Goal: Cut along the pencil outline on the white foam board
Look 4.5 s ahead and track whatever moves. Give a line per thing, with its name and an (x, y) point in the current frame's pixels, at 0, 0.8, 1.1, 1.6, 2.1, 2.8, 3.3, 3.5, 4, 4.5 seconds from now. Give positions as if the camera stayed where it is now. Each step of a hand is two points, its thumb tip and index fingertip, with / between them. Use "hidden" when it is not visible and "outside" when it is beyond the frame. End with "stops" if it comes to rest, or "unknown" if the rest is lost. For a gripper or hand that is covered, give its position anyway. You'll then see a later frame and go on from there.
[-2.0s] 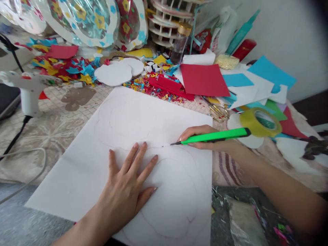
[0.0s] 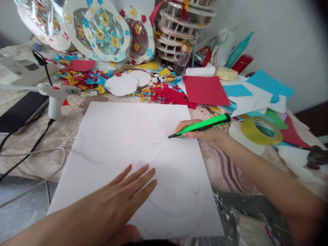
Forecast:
green utility knife: (202, 126) (207, 133) (209, 133) (215, 140) (223, 150) (228, 166) (230, 176) (230, 174) (240, 173) (238, 170)
left hand: (135, 223)/(159, 188) (168, 152)/(164, 131) (168, 152)/(164, 130) unknown
right hand: (184, 137)/(177, 134) (186, 140)/(177, 138) (188, 139)/(181, 137) (193, 142)/(186, 139) (196, 146)/(190, 142) (200, 154)/(195, 149) (201, 160)/(196, 154) (202, 159)/(197, 153) (206, 158)/(200, 152) (207, 160)/(199, 153)

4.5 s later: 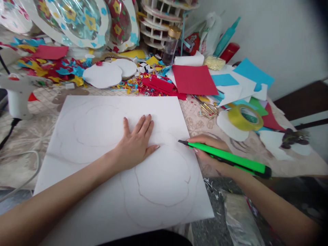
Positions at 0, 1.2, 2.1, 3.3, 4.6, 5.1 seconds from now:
green utility knife: (225, 156) (232, 160) (246, 193) (262, 209) (221, 113) (202, 98)
white foam board with pencil outlines: (122, 155) (122, 155) (121, 155) (124, 170) (120, 153) (114, 155)
left hand: (159, 144)/(155, 123) (160, 148)/(160, 127) (159, 146)/(160, 127) (135, 123)/(128, 103) (98, 122)/(82, 109) (123, 130)/(110, 109)
right hand: (196, 150)/(189, 144) (203, 153)/(195, 148) (212, 171)/(209, 164) (223, 181)/(218, 173) (196, 115)/(193, 112) (181, 105)/(179, 103)

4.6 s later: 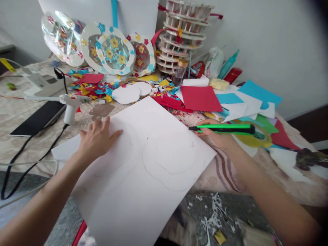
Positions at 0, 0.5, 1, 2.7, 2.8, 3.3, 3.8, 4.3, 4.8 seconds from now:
green utility knife: (223, 128) (206, 114) (205, 117) hidden (213, 138) (213, 142) (212, 142) (215, 146) (222, 143)
white foam board with pencil outlines: (133, 157) (129, 158) (128, 158) (124, 157) stops
left hand: (120, 130)/(110, 119) (139, 137)/(130, 120) (182, 137)/(177, 123) (181, 136)/(177, 123) unknown
right hand: (201, 128)/(198, 126) (188, 119)/(186, 117) (189, 121)/(185, 120) unknown

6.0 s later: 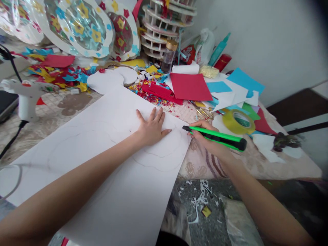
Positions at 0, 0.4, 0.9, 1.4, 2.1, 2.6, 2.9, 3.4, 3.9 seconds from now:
green utility knife: (215, 137) (217, 150) (217, 156) (219, 157) (229, 113) (196, 108) (195, 107) hidden hidden
white foam board with pencil outlines: (107, 154) (107, 155) (107, 155) (110, 159) (145, 163) (133, 166) (131, 164) stops
left hand: (171, 128)/(167, 114) (171, 127)/(166, 114) (169, 133)/(165, 112) (93, 170)/(88, 140) (75, 204)/(70, 176) (127, 151)/(125, 146) (166, 124)/(162, 110) stops
right hand: (193, 130)/(191, 129) (195, 139)/(194, 135) (196, 143)/(194, 138) (197, 142)/(196, 137) (204, 109)/(204, 106) (178, 109)/(176, 107) (177, 104)/(176, 101) unknown

